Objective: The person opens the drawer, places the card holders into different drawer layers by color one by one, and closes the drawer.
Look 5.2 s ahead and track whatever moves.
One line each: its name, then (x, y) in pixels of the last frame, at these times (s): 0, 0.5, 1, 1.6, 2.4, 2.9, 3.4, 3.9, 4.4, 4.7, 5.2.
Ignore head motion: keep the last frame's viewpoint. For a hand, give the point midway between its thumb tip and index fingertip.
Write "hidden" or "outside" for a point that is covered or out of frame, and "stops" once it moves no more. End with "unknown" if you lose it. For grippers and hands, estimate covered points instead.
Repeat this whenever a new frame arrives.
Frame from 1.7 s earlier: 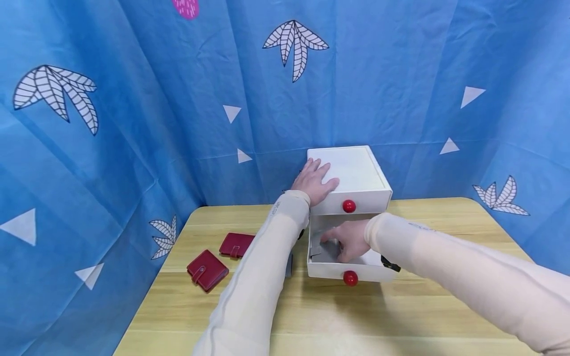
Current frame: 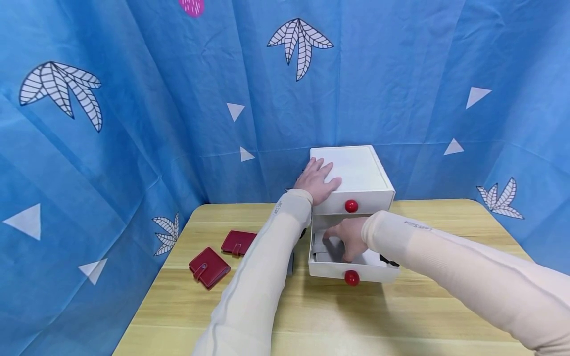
right hand: (330, 253) (334, 243) (343, 215) (366, 179) (369, 171) (358, 171) (351, 171) stops

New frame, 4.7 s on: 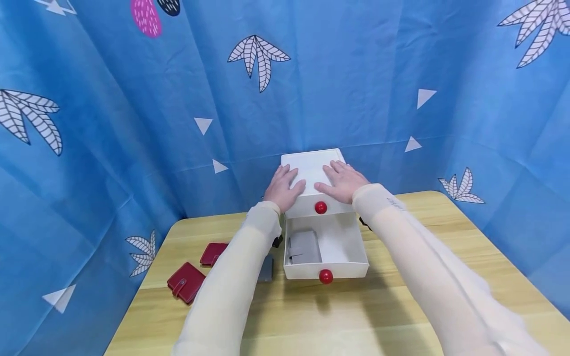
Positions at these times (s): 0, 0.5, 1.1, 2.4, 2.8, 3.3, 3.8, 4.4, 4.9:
gray card holder: (265, 269) (265, 269) (265, 269) (259, 267) (259, 267) (259, 269) (257, 275) (258, 285) (258, 287)
left hand: (298, 174) (291, 178) (275, 188) (261, 264) (262, 267) (261, 269) (260, 275) (261, 286) (261, 288)

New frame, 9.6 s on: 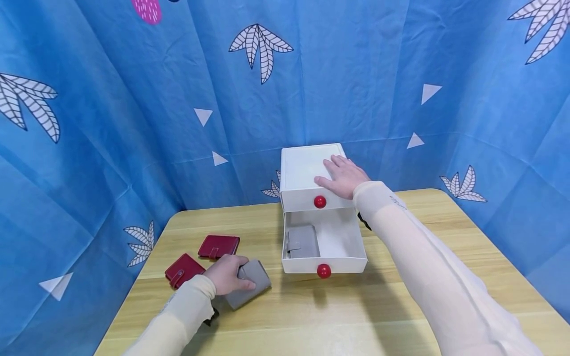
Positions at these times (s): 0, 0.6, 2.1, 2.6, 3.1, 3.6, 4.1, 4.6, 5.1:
gray card holder: (248, 284) (251, 278) (254, 281) (251, 278) (249, 268) (244, 255) (248, 244) (261, 238) (284, 235)
left hand: (250, 280) (252, 271) (249, 275) (246, 272) (243, 263) (237, 252) (237, 240) (251, 234) (276, 230)

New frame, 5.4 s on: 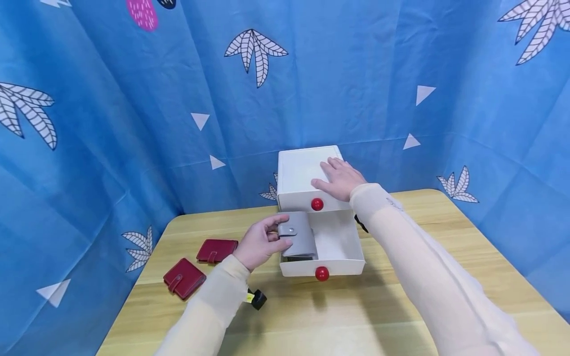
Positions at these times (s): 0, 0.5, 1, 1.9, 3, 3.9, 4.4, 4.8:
gray card holder: (297, 234) (312, 235) (318, 237) (337, 243) stops
left hand: (289, 229) (306, 229) (318, 229) (335, 238) (332, 245) (330, 244) (330, 242) (334, 258)

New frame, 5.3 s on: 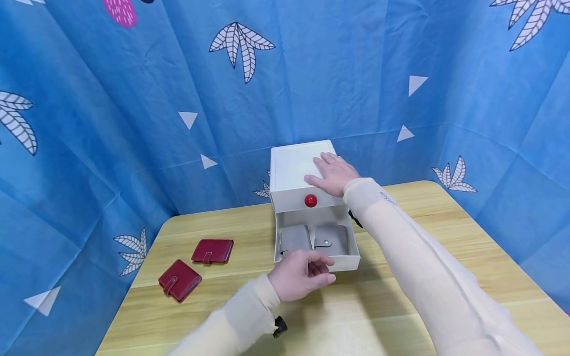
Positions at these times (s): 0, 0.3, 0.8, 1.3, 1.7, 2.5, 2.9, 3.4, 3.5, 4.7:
white drawer with red knob: (316, 249) (316, 249) (316, 249) (316, 249) (316, 249) (316, 249) (317, 249) (316, 247) (316, 247) (315, 238)
left hand: (331, 275) (330, 279) (318, 287) (317, 288) (319, 287) (322, 279) (322, 278) (322, 278) (322, 278) (321, 266)

